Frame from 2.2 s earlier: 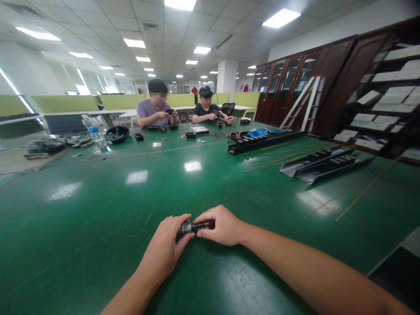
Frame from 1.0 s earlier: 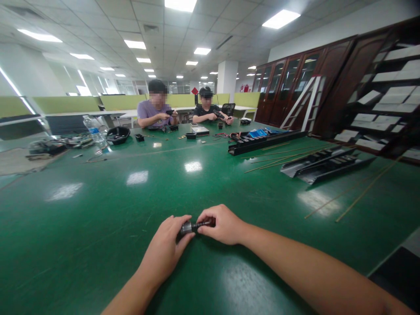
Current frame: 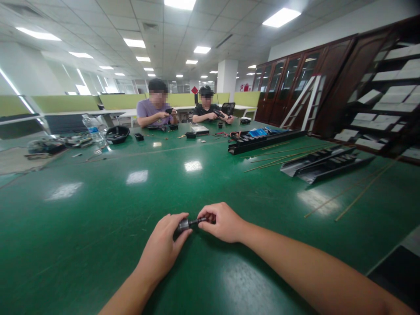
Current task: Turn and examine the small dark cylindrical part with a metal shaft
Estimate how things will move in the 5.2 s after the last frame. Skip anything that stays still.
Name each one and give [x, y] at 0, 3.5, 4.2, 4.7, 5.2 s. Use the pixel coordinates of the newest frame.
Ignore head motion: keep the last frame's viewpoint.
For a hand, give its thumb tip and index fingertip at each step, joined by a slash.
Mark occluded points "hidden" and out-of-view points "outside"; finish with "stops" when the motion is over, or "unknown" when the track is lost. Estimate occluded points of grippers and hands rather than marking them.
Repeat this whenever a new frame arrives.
right hand: [201, 226]/[198, 223] [196, 242]/[194, 237] [197, 243]/[195, 238] [198, 236]/[198, 231] [209, 235]/[193, 217]

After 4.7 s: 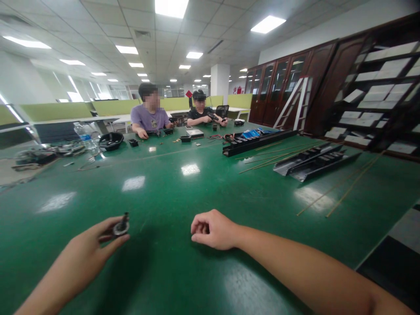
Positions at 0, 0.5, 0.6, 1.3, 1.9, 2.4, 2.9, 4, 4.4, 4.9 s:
right hand: [193, 242]/[193, 236] [204, 240]/[188, 223] [200, 241]/[188, 221] [194, 238]/[187, 228] [192, 233]/[191, 229] [192, 232]/[192, 230] stops

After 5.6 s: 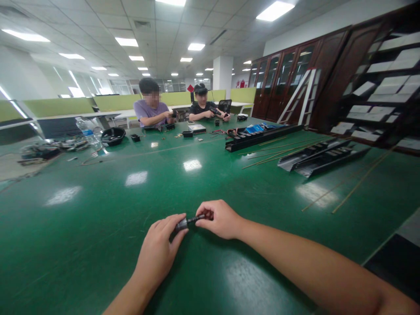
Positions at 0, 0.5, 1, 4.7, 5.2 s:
dark cylindrical part with metal shaft: [183, 224] [180, 223] [172, 219] hidden hidden
left hand: [184, 230]/[186, 217] [182, 229]/[183, 215] [175, 223]/[173, 213] unknown
right hand: [197, 225]/[197, 221] [200, 222]/[200, 217] [198, 215]/[201, 213] [195, 241]/[194, 236] [195, 243]/[194, 237]

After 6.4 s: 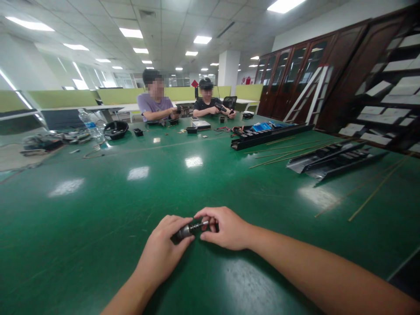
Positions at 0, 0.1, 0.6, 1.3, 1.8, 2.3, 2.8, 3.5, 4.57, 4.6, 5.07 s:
right hand: [204, 239]/[195, 223] [204, 239]/[196, 223] [203, 238]/[196, 228] [204, 238]/[199, 232] stops

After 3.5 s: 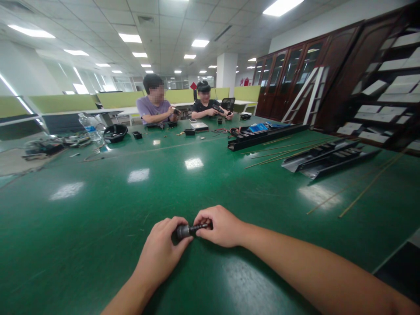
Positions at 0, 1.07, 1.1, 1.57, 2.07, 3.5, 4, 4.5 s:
right hand: [199, 233]/[195, 229] [199, 234]/[195, 229] [199, 234]/[195, 229] [199, 234]/[195, 229] [198, 234]/[195, 229] [196, 233]/[193, 229] [195, 231]/[192, 228] [195, 221]/[200, 238]

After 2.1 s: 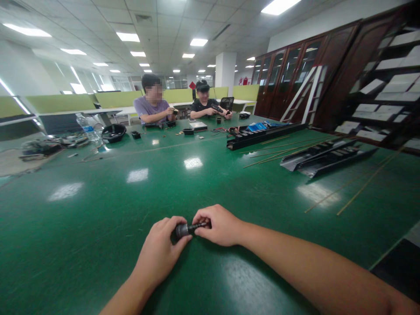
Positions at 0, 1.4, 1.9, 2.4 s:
right hand: [197, 233]/[194, 228] [195, 232]/[192, 228] [194, 231]/[191, 228] [194, 220]/[199, 237]

